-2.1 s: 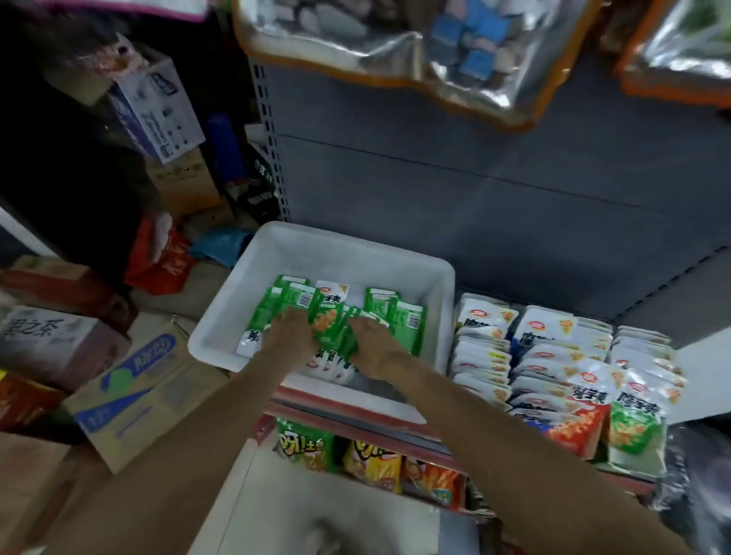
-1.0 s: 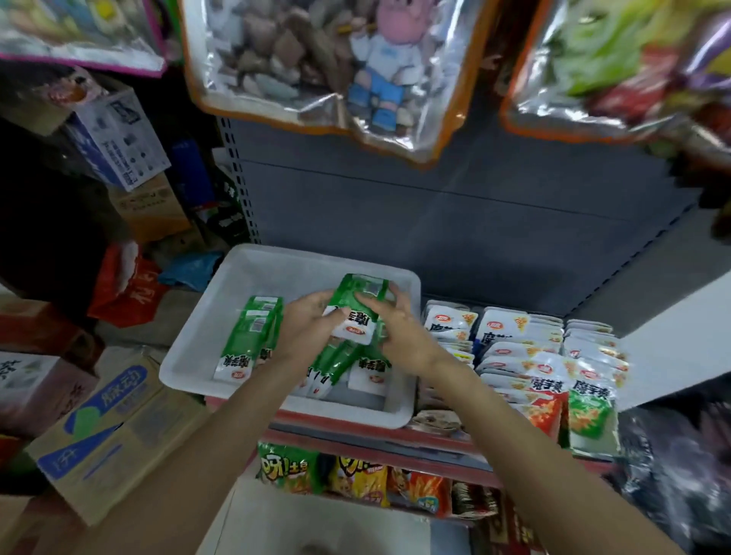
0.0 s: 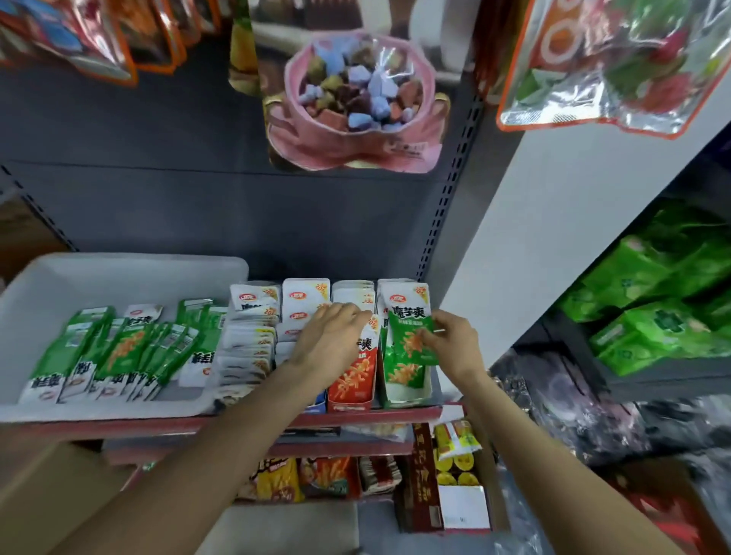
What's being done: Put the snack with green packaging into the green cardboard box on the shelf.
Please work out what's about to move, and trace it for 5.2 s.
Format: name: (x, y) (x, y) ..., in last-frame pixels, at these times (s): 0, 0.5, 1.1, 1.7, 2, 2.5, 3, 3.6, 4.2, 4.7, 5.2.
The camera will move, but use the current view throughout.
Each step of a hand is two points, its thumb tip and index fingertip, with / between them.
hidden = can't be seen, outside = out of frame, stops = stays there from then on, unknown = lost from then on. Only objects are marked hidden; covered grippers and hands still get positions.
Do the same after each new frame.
green snack packet: (409, 326) (398, 347) (407, 356) (415, 364) (415, 364) (415, 364) (415, 364) hidden hidden hidden hidden
green snack packet: (57, 362) (57, 362) (57, 362) (57, 362) (62, 346) (97, 333) (234, 284) (407, 346) (397, 361) stops
left hand: (350, 334)/(373, 299) (347, 330)/(369, 302) (260, 304)/(267, 287) (70, 371)/(60, 357) (49, 384)/(47, 370) (43, 333)/(61, 332) (204, 272)/(203, 281) (345, 336)/(354, 303) (345, 333)/(352, 306) (136, 343)/(140, 325) (78, 374)/(68, 365)
right hand: (421, 333)/(421, 334) (413, 344)/(408, 296) (302, 291)/(296, 279) (138, 374)/(130, 340) (149, 372)/(127, 353) (122, 334)/(112, 283) (252, 290)/(251, 275) (413, 337)/(412, 314) (396, 332)/(393, 300) (174, 320)/(161, 294) (133, 386)/(114, 346)

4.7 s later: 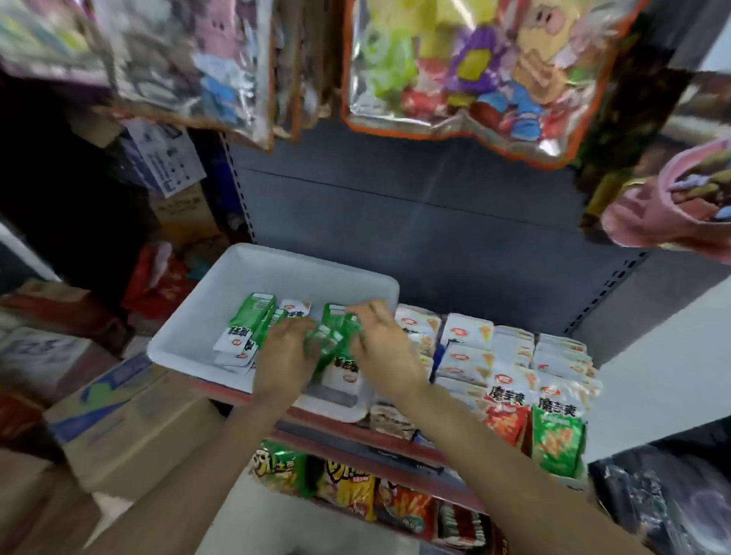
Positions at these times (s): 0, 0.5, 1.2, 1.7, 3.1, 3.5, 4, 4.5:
green snack packet: (243, 323) (243, 323) (246, 314) (263, 316) (562, 427) (557, 436) stops
left hand: (312, 341)/(315, 325) (248, 350)/(239, 339) (249, 351)/(240, 330) (235, 310)/(233, 316) (558, 388)/(564, 381) (555, 380)/(559, 370) (318, 317)/(321, 312) (253, 359)/(248, 333)
right hand: (358, 332)/(348, 305) (288, 373)/(276, 333) (294, 370)/(282, 330) (280, 352)/(286, 313) (581, 421)/(587, 395) (569, 399)/(565, 376) (357, 330)/(345, 318) (279, 361)/(282, 323)

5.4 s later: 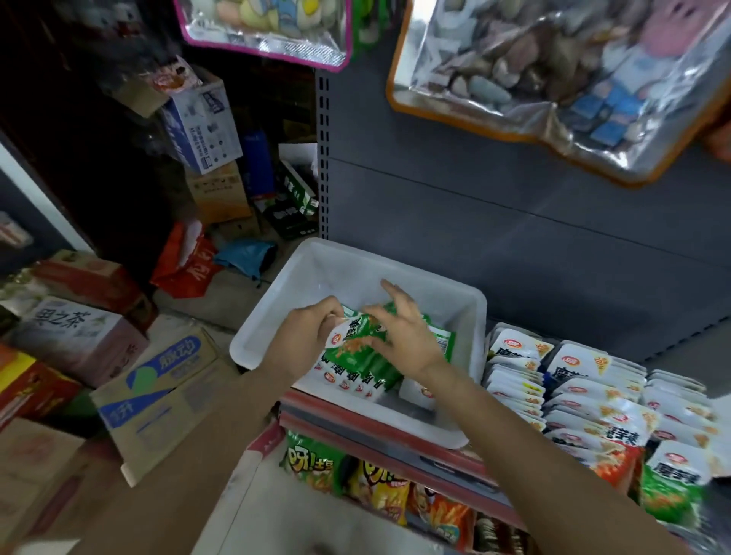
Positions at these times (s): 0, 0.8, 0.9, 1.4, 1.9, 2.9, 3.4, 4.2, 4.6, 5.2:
green snack packet: (356, 332) (716, 401) outside outside (694, 444) hidden hidden hidden hidden hidden
green snack packet: hidden (326, 331) (326, 331) (326, 331) (326, 331) (326, 331) (326, 331) (332, 312) (411, 312) outside
left hand: (342, 311)/(338, 320) (671, 407)/(657, 375) (678, 439)/(674, 401) (691, 453)/(696, 435) (682, 451)/(698, 440) (336, 341)/(338, 334) (327, 369)/(315, 323) (338, 324)/(330, 303) (389, 291)/(398, 313) (692, 391)/(676, 365)
right hand: (369, 334)/(361, 299) (724, 410)/(728, 407) outside outside (729, 448)/(728, 454) (379, 360)/(370, 347) (370, 375)/(361, 335) (370, 355)/(374, 308) (429, 318)/(428, 331) outside

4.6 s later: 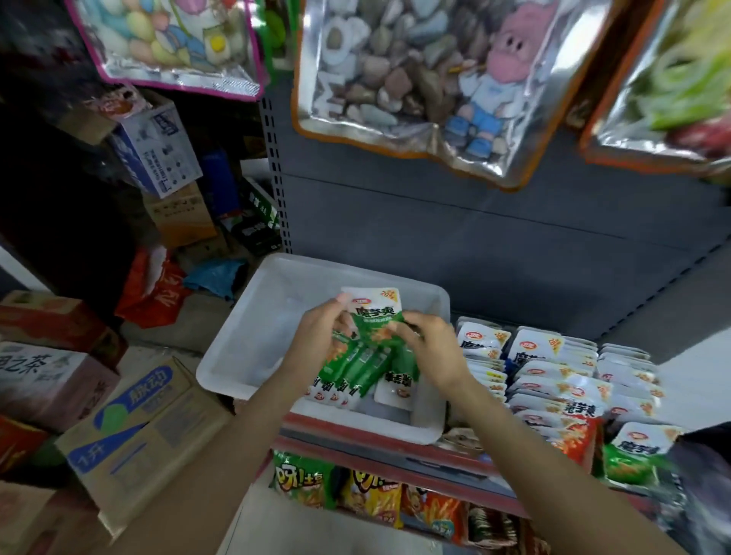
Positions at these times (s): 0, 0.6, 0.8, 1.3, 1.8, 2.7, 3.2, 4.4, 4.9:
green snack packet: (372, 317) (664, 352) (695, 370) (699, 364) (641, 387) (637, 393) hidden hidden hidden
green snack packet: (331, 348) (331, 348) (331, 348) (331, 348) (331, 348) (331, 348) (331, 348) (341, 315) (535, 319)
left hand: (348, 299)/(358, 320) (629, 360)/(614, 338) (638, 403)/(634, 377) (644, 431)/(630, 379) (649, 430)/(647, 405) (640, 422)/(641, 395) (578, 359)/(577, 343) (322, 349)/(311, 351) (506, 351)/(492, 362)
right hand: (391, 321)/(391, 333) (672, 359)/(685, 360) (704, 377)/(698, 368) (707, 371)/(703, 359) (665, 398)/(669, 403) (662, 380)/(640, 381) (588, 353)/(569, 348) (345, 343)/(361, 321) (548, 312)/(549, 304)

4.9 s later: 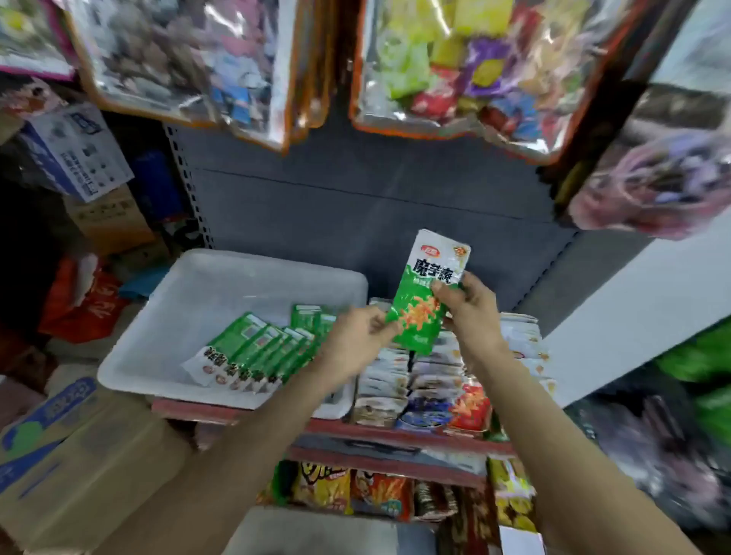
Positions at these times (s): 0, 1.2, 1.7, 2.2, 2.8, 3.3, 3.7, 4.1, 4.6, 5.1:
green snack packet: (426, 292) (525, 361) hidden hidden hidden hidden hidden hidden hidden hidden
green snack packet: (224, 347) (224, 347) (224, 347) (224, 347) (231, 337) (232, 329) (301, 315) (491, 308) (572, 316) (550, 328)
left hand: (399, 323)/(387, 334) (527, 382)/(532, 358) (450, 327)/(450, 313) (248, 350)/(246, 346) (211, 380)/(206, 352) (202, 331)/(216, 327) (278, 303)/(288, 306) (442, 314)/(437, 281) (537, 403)/(520, 338) (525, 377)/(535, 357)
right hand: (430, 283)/(430, 276) (553, 351)/(539, 352) (484, 328)/(469, 325) (286, 352)/(277, 340) (279, 379)/(268, 347) (269, 364)/(269, 330) (324, 318)/(326, 306) (502, 316)/(510, 326) (570, 327)/(567, 316) (550, 337)/(544, 325)

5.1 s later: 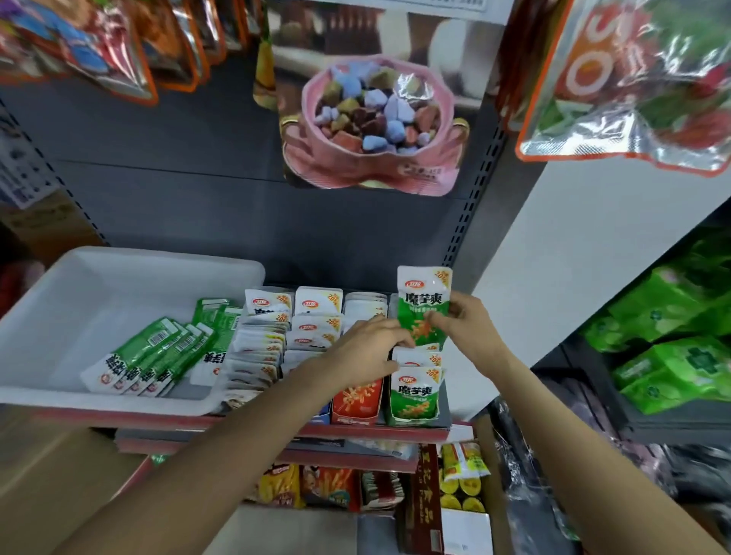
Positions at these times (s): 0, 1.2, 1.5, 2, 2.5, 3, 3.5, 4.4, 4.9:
green snack packet: (130, 355) (130, 355) (130, 355) (131, 338) (94, 329) (220, 285) (431, 293) (429, 315) (409, 315)
left hand: (402, 358)/(417, 337) (143, 330)/(151, 320) (123, 369)/(115, 350) (118, 373)/(108, 350) (94, 330)/(81, 343) (209, 283)/(214, 289) (391, 340)/(392, 310) (408, 362)/(414, 328) (390, 338)/(398, 314)
right hand: (429, 315)/(421, 303) (179, 317)/(178, 304) (148, 366)/(158, 340) (156, 374)/(164, 350) (138, 359)/(155, 312) (255, 305)/(231, 273) (438, 299)/(446, 317) (439, 307)/(435, 298) (417, 307)/(403, 298)

